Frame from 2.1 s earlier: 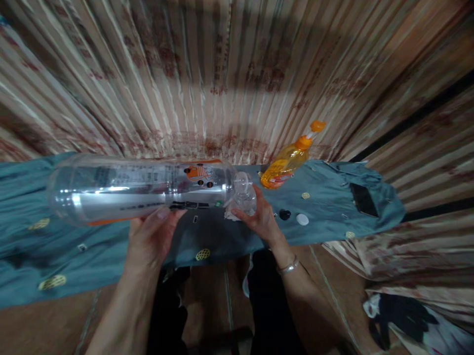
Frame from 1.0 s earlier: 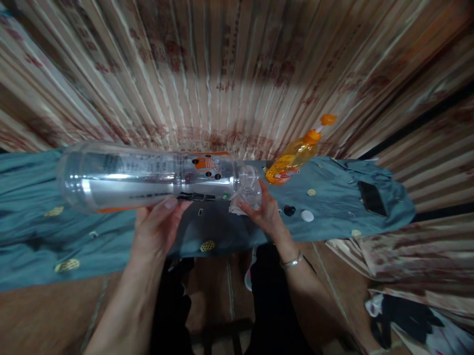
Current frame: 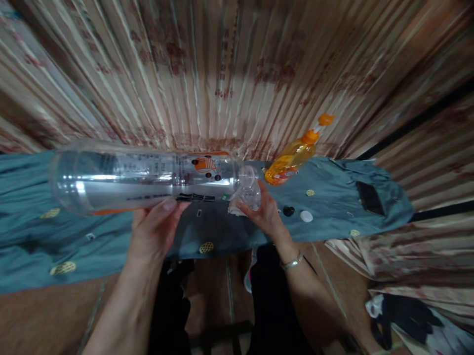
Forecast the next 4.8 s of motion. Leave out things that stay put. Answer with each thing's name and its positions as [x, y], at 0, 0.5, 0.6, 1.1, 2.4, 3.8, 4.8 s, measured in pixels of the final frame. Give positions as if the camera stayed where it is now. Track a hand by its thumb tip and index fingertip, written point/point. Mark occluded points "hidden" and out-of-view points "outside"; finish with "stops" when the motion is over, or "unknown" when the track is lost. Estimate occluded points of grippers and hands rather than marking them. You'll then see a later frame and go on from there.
left hand: [184, 195]/[166, 170] [183, 195]/[165, 171] [182, 196]/[163, 172] [179, 196]/[162, 176] [180, 196]/[168, 183] [175, 200]/[162, 180] [173, 200]/[161, 194]

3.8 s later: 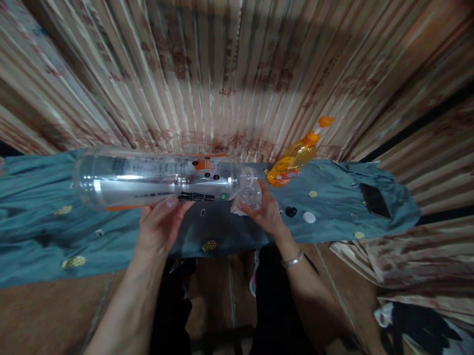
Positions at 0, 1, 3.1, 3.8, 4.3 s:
left hand: [181, 194]/[169, 177] [179, 195]/[168, 190] unknown

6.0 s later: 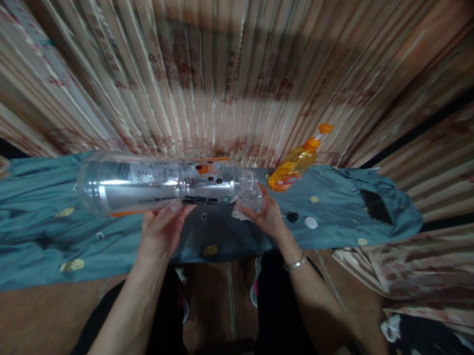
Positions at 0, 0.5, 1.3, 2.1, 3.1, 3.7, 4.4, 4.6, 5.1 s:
left hand: [190, 199]/[174, 180] [187, 199]/[176, 183] [189, 199]/[176, 181] [190, 199]/[177, 183] [193, 201]/[177, 181] [193, 199]/[179, 189] [194, 198]/[178, 179] stops

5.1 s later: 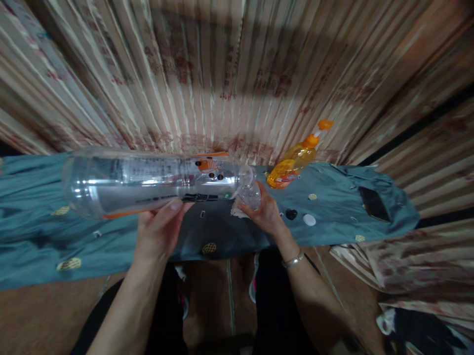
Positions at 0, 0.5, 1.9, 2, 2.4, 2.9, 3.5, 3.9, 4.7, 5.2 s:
large clear plastic bottle with white and orange label: [154, 182] [154, 182] [151, 184] [151, 184] [151, 183] [150, 183] [150, 183] [148, 183] [147, 183] [143, 183]
left hand: [192, 196]/[175, 178] [188, 198]/[176, 184] [187, 197]/[171, 178] [187, 197]/[170, 178] [187, 198]/[171, 178] [185, 197]/[169, 178] [182, 199]/[168, 178] [178, 199]/[165, 184] [178, 195]/[164, 175] [178, 196]/[162, 176]

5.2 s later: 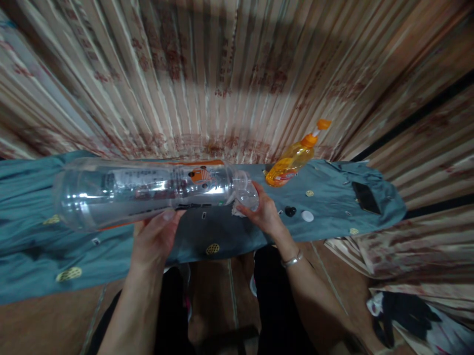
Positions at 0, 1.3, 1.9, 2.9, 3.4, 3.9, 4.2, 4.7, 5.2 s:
left hand: [184, 204]/[165, 182] [188, 203]/[166, 182] [186, 204]/[163, 181] [184, 206]/[167, 192] [186, 204]/[169, 189] [186, 205]/[166, 195] [189, 206]/[167, 187] [188, 206]/[167, 192] [190, 206]/[169, 188]

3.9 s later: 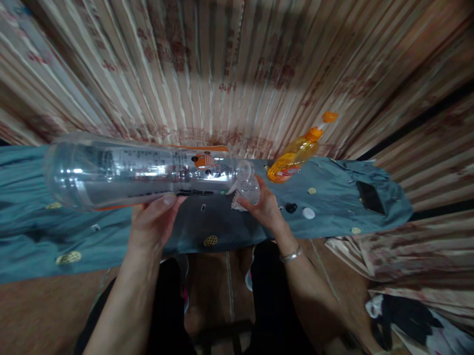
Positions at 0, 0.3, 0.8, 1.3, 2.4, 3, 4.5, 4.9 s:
left hand: [184, 190]/[164, 180] [186, 190]/[165, 172] [186, 191]/[165, 177] [187, 191]/[167, 173] [184, 193]/[162, 161] [184, 193]/[163, 162] [189, 191]/[169, 165] [188, 192]/[167, 163]

